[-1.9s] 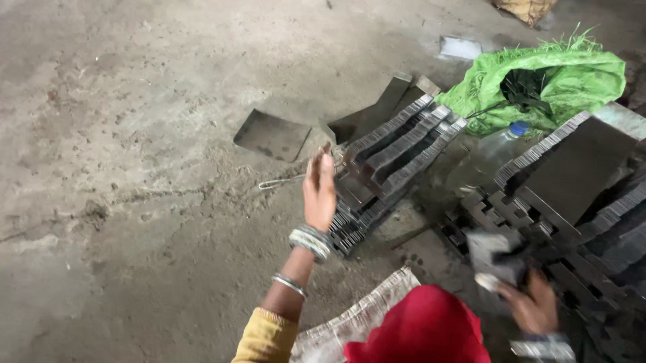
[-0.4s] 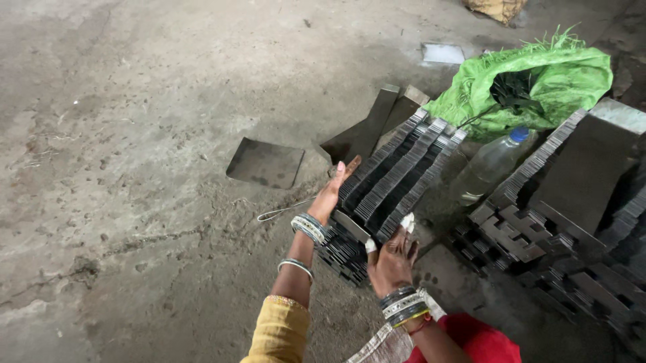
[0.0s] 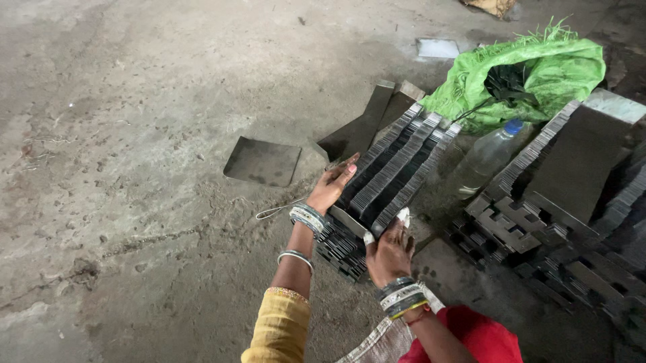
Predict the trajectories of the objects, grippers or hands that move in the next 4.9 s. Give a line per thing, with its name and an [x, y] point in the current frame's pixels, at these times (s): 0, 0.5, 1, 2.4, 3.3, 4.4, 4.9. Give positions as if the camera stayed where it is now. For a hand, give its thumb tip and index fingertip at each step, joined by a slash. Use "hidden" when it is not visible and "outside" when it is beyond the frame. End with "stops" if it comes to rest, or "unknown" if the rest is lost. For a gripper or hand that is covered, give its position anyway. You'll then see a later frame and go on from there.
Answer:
bunch of E-shaped metal plates: hidden hidden hidden [604, 354] [585, 323] [577, 315] [564, 324]
left hand: [353, 166]/[358, 157] [347, 168]/[355, 161] [337, 154]/[336, 145] [618, 324]/[609, 342] [597, 305]/[580, 305] [592, 300]/[572, 300] [582, 296]/[566, 299]
right hand: [370, 237]/[401, 219] [371, 237]/[398, 204] [542, 336]/[555, 312] outside [611, 359]/[610, 344] [608, 354]/[631, 348] [608, 346]/[629, 345]

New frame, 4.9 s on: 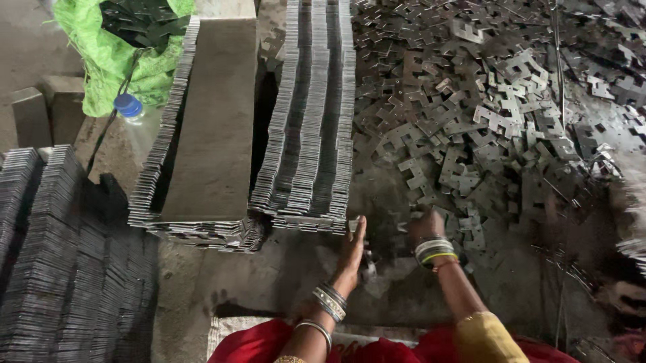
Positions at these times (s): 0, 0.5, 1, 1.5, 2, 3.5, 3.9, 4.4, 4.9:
bunch of E-shaped metal plates: [365, 250] [367, 249] [374, 250] [368, 247] [378, 254] [379, 252] [384, 251] [383, 247] [377, 244]
left hand: [361, 221]/[359, 219] [365, 223]/[368, 220] [374, 230]/[378, 228] [354, 218]/[366, 222] [376, 227]/[383, 238] [369, 222]/[384, 233] [371, 225]/[389, 235] [373, 227]/[387, 234] [375, 227]/[383, 228]
right hand: [408, 223]/[419, 208] [406, 250]/[398, 227] [411, 227]/[407, 210] [404, 237]/[407, 229] [450, 259]/[453, 246] [457, 246]/[453, 230] [458, 258]/[446, 228] [449, 248]/[447, 238] [436, 227]/[432, 238]

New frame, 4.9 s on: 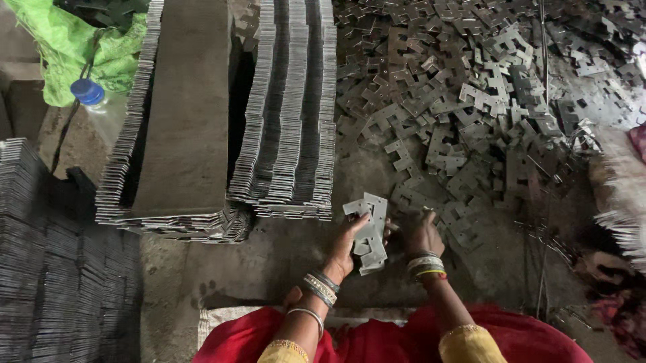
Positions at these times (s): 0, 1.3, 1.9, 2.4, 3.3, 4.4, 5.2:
bunch of E-shaped metal plates: [369, 233] [370, 237] [369, 238] [372, 235] [371, 240] [393, 267] [376, 266]
left hand: [367, 215]/[375, 217] [350, 207]/[371, 211] [359, 210]/[376, 221] [349, 205]/[377, 217] [361, 214]/[379, 221] [372, 268]/[376, 265] [337, 231]/[353, 230]
right hand: [427, 214]/[423, 224] [422, 232]/[430, 210] [420, 244]/[424, 233] [425, 225]/[426, 209] [464, 220]/[469, 215] [395, 274]/[398, 240] [385, 286]/[405, 244]

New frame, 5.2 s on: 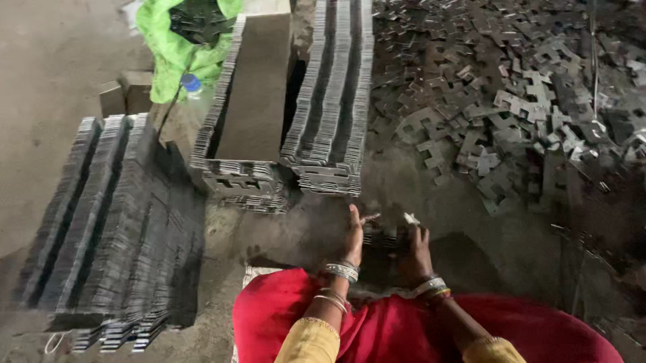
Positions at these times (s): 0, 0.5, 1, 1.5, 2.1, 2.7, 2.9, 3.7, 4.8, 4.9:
bunch of E-shaped metal plates: [385, 239] [385, 242] [400, 232] [243, 218] [87, 272] [119, 238] [127, 187] [82, 302] [51, 207] [46, 191]
left hand: [352, 209]/[368, 213] [371, 215]/[367, 215] [205, 322]/[198, 316] outside/[13, 296] [42, 288]/[81, 255] [28, 300]/[67, 266] [16, 307]/[64, 267] outside/[66, 263] [0, 320]/[56, 276] outside/[61, 267]
right hand: [390, 251]/[408, 215] [389, 249]/[392, 225] [390, 223]/[391, 209] [257, 223]/[248, 207] [102, 293]/[93, 238] [135, 226]/[132, 218] [134, 185]/[128, 180] [102, 269]/[69, 264] [87, 216]/[62, 200] [91, 215]/[71, 203]

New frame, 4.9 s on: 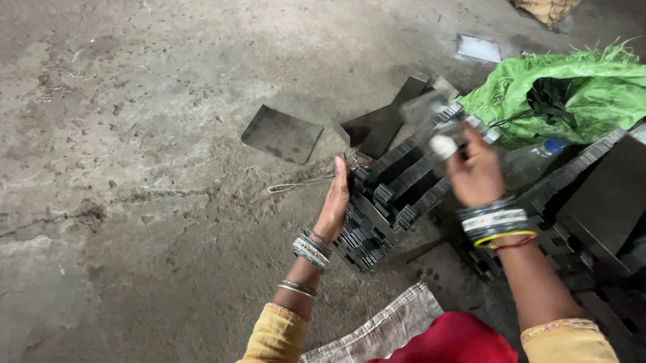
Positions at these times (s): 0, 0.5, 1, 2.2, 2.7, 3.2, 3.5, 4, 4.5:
bunch of E-shaped metal plates: [434, 123] [389, 175] [384, 185] [467, 243] [424, 246] [417, 213] [410, 215] [408, 198] [391, 194]
left hand: [337, 162]/[360, 160] [337, 160]/[344, 157] [347, 162]/[361, 159] [354, 157]/[366, 157] [370, 167]/[367, 163] [369, 168]/[370, 160] [368, 168]/[372, 161] [367, 167]/[368, 161] [372, 162]/[379, 149]
right hand: [436, 157]/[432, 139] [408, 185]/[404, 170] [399, 190]/[402, 168] [470, 249]/[472, 254] [422, 253]/[420, 252] [418, 238]/[441, 223] [413, 239]/[438, 227] [415, 218]/[429, 198] [402, 215]/[410, 196]

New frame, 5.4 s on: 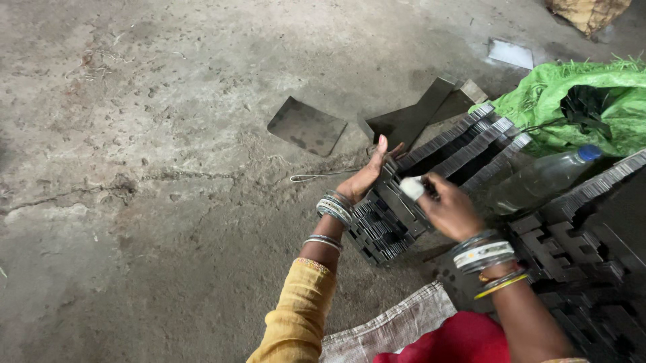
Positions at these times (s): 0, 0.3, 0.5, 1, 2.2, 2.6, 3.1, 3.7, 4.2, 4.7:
bunch of E-shaped metal plates: [406, 184] [413, 186] [419, 179] [424, 178] [400, 198] [401, 187] [496, 210] [453, 247] [441, 183] [487, 224]
left hand: [379, 139]/[402, 148] [384, 146]/[391, 143] [389, 152]/[390, 140] [373, 144]/[402, 151] [370, 144]/[402, 154] [367, 143]/[402, 155] [376, 147]/[384, 152] [399, 163]/[405, 150] stops
right hand: [414, 196]/[425, 176] [425, 190]/[421, 181] [427, 185]/[429, 183] [452, 191]/[444, 164] [427, 197]/[421, 176] [420, 193]/[420, 172] [501, 220]/[510, 210] [460, 252]/[475, 254] [436, 200]/[451, 192] [490, 230]/[495, 223]

